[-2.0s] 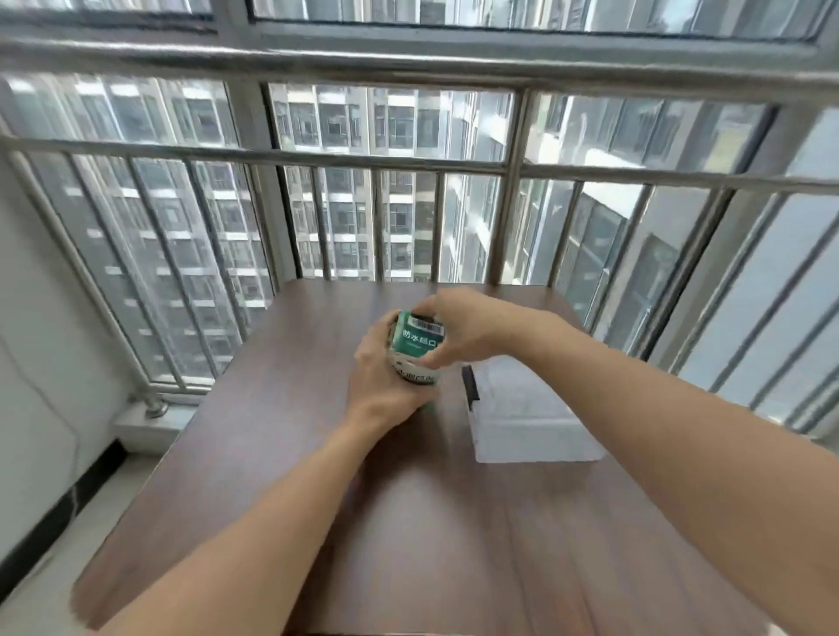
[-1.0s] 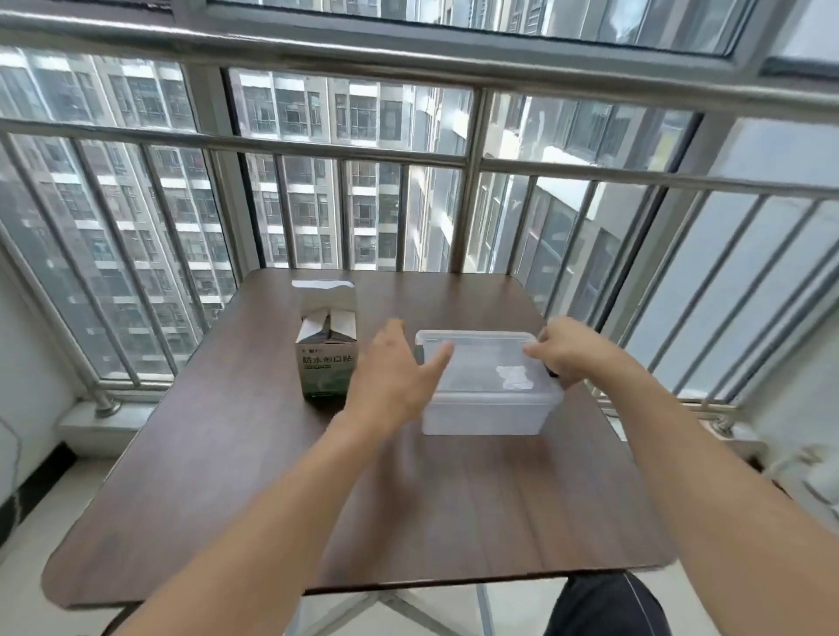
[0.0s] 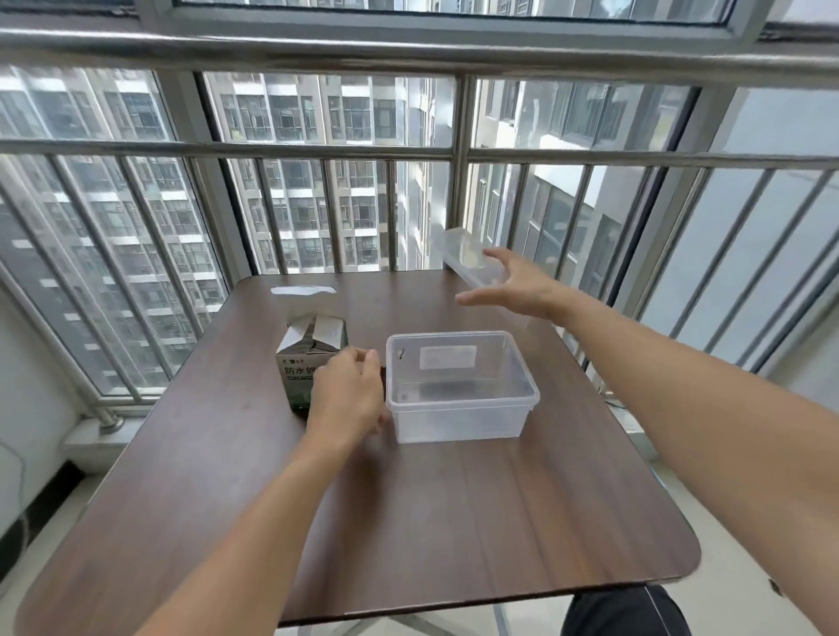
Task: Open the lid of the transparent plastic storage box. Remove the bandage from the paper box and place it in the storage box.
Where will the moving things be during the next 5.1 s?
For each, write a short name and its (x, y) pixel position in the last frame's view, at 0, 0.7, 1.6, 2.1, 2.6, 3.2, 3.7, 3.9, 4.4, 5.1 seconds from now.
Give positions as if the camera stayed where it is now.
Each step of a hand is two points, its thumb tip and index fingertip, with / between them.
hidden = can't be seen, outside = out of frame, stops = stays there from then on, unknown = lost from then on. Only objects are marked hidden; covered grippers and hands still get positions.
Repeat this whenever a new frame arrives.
green and white bandage carton: (309, 368) (323, 376) (316, 384) (321, 387) (319, 386) (321, 385) (321, 385) (320, 384) (319, 385) (305, 367)
transparent plastic lid: (472, 260) (447, 325) stops
stack of wrapped bandages: hidden hidden hidden hidden hidden hidden hidden hidden (306, 340) (371, 290)
left hand: (370, 351)/(380, 365) (310, 347)/(307, 327) (283, 357)/(298, 334) (286, 353)/(294, 333) (287, 352)/(296, 335) (288, 353)/(298, 335) (286, 352)/(295, 333) (285, 353)/(293, 335) (285, 353)/(292, 333) (266, 337)/(236, 311)
right hand: (455, 297)/(482, 251) (307, 356)/(297, 332) (336, 321)/(324, 328) (328, 324)/(331, 333) (323, 330)/(332, 335) (330, 320)/(342, 328) (329, 329)/(337, 336) (321, 316)/(332, 319) (297, 338)/(320, 339) (391, 265)/(389, 275)

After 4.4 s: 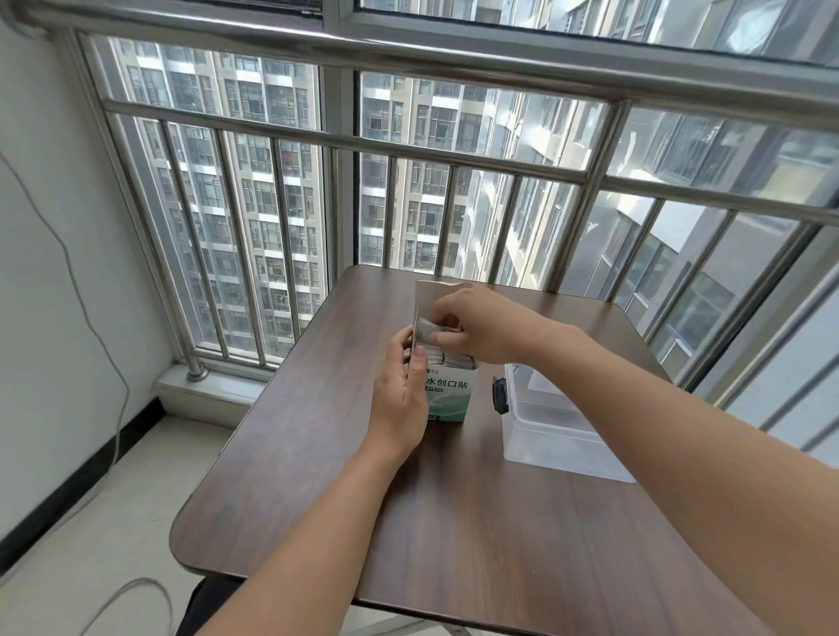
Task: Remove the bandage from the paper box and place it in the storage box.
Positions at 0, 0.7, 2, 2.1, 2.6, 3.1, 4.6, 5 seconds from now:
green and white bandage carton: (447, 383) (456, 366) stops
stack of wrapped bandages: (437, 337) (527, 300) (587, 356) (578, 356) (562, 350) (556, 354) (524, 413) (525, 417)
left hand: (422, 345)/(421, 328) (430, 328)/(393, 298) (606, 378)/(612, 371) (597, 379)/(615, 371) (579, 366)/(577, 363) (581, 386)/(587, 373) (574, 451)/(520, 360) (565, 444)/(522, 357)
right hand: (431, 333)/(449, 338) (548, 280)/(542, 290) (558, 310)/(551, 278) (555, 321)/(546, 302) (570, 316)/(548, 309) (546, 356)/(529, 356) (526, 418)/(511, 388) (527, 408)/(523, 378)

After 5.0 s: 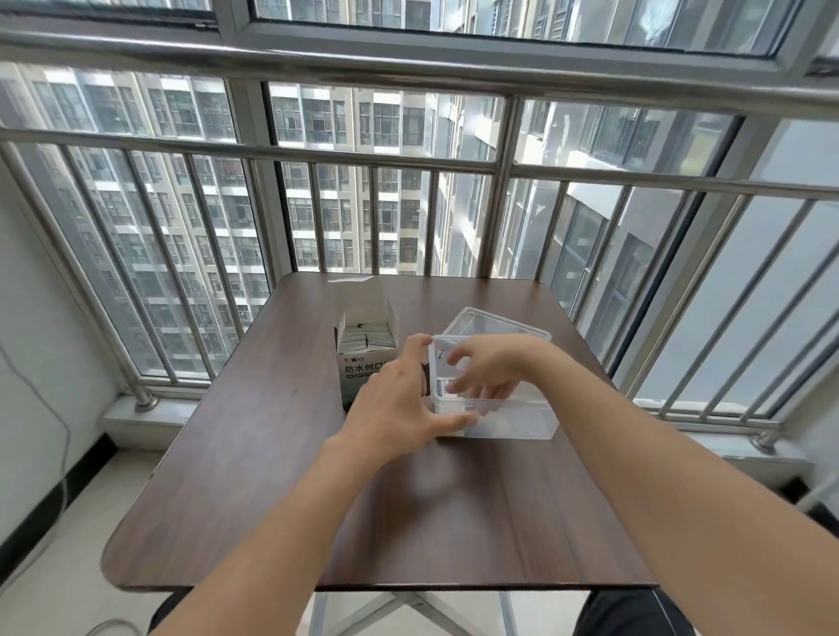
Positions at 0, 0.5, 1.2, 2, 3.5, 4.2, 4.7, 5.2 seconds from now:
stack of wrapped bandages: hidden hidden hidden (364, 340) (390, 285) (446, 338) (451, 353) (454, 356)
left hand: (477, 415)/(436, 342) (342, 367)/(319, 346) (371, 394)/(353, 337) (369, 395)/(351, 337) (369, 339)/(315, 291) (463, 353)/(480, 332) (463, 343)/(493, 344) (447, 329)/(481, 345)
right hand: (450, 388)/(449, 362) (372, 321)/(366, 333) (373, 327)/(370, 331) (358, 354)/(355, 332) (407, 246)/(412, 258) (439, 277)/(437, 300) (453, 319)/(443, 317) (462, 340)/(447, 300)

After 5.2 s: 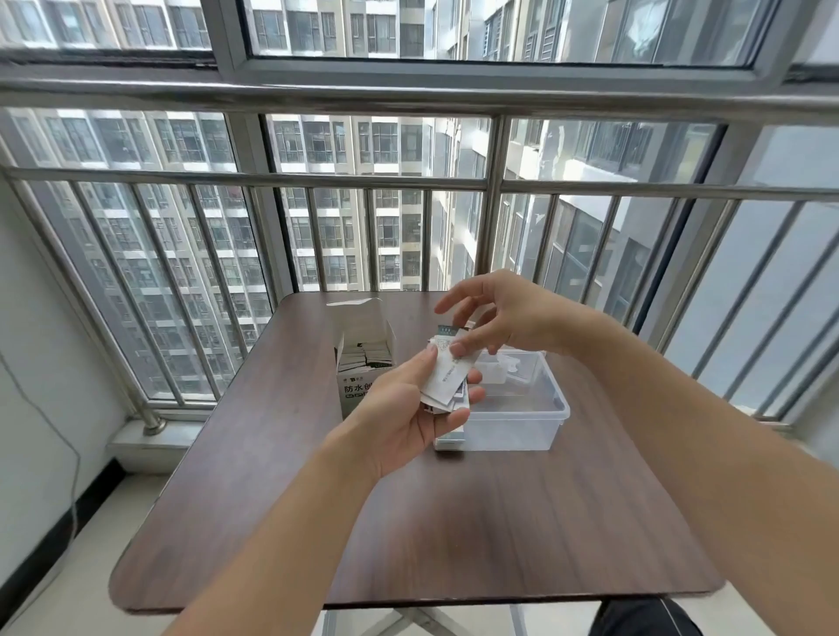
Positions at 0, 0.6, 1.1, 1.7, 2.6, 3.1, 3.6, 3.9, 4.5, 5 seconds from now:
stack of wrapped bandages: (447, 371) (439, 366) (444, 362) (449, 348) (475, 344) (477, 411) (472, 419) stops
left hand: (438, 346)/(473, 359) (424, 326)/(471, 344) (468, 375)/(468, 363) (458, 359)/(458, 366) (497, 370)/(463, 335) (444, 396)/(440, 387) (444, 395)/(442, 385) (445, 395)/(443, 384) (391, 344)/(391, 331) (365, 396)/(340, 349)
right hand: (454, 355)/(438, 317) (441, 357)/(434, 353) (434, 370)/(423, 321) (438, 321)/(428, 320) (479, 338)/(472, 340) (479, 406)/(481, 403) (469, 405)/(470, 390) (470, 410)/(471, 393) (426, 343)/(427, 334) (372, 358)/(365, 364)

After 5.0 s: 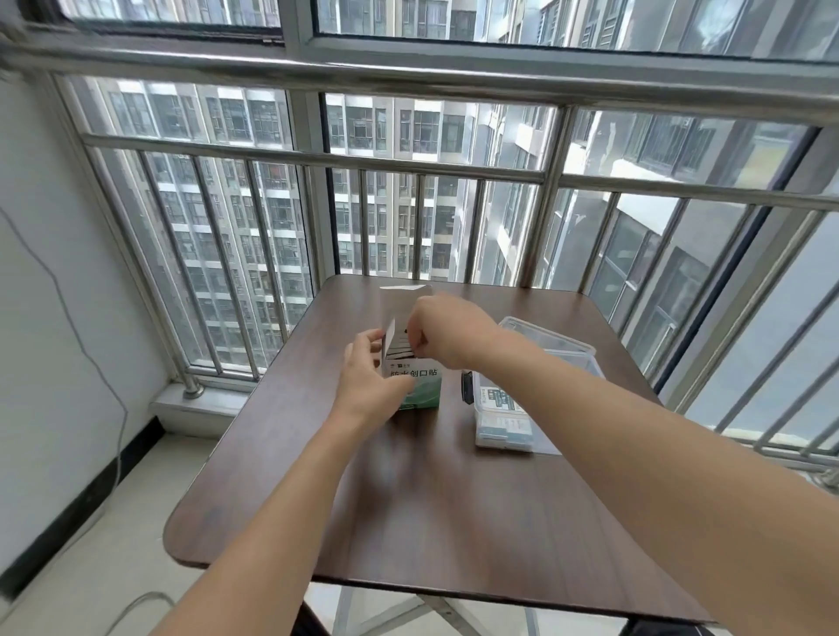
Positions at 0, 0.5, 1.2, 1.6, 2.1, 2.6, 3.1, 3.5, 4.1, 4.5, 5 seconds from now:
stack of wrapped bandages: hidden hidden (412, 347) (415, 340) (430, 300) (469, 303) (519, 322) (541, 343) (546, 339) (558, 353) (572, 371)
left hand: (412, 382)/(388, 333) (408, 376)/(390, 335) (413, 374)/(393, 333) (417, 368)/(394, 328) (440, 321)/(424, 305) (470, 325)/(465, 319) (526, 345)/(518, 337) (557, 334)/(554, 370) (538, 353)/(541, 355) (567, 370)/(569, 369) (576, 369)/(593, 389)
right hand: (420, 345)/(413, 350) (418, 344)/(413, 349) (421, 341)/(417, 343) (423, 327)/(429, 329) (455, 289)/(462, 286) (470, 290)/(468, 273) (492, 301)/(498, 305) (522, 306)/(508, 312) (537, 329)/(526, 306) (524, 324)/(534, 324) (535, 340)/(551, 349)

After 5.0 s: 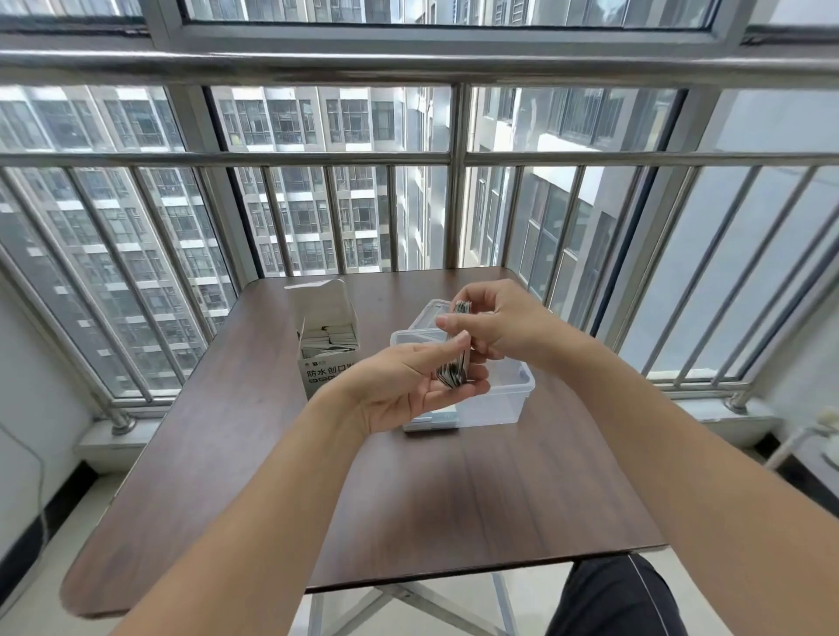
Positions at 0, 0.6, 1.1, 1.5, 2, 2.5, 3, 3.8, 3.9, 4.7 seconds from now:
stack of wrapped bandages: (456, 346) (453, 347) (475, 358) (468, 393) (473, 400) (474, 399) (465, 404) stops
left hand: (470, 343)/(491, 360) (463, 351)/(483, 356) (408, 336)/(407, 324) (417, 373)/(418, 365) (419, 374)/(420, 371) (419, 373)/(420, 370) (357, 342)/(362, 316) (328, 393)/(314, 336) (328, 394)/(314, 338) (294, 316)/(270, 279)
right hand: (436, 321)/(456, 327) (454, 338)/(439, 328) (474, 361)/(464, 341) (466, 384)/(466, 369) (483, 375)/(470, 372) (489, 377)/(477, 375) (425, 325)/(417, 313) (337, 342)/(321, 350) (338, 341)/(321, 351) (350, 256)/(351, 263)

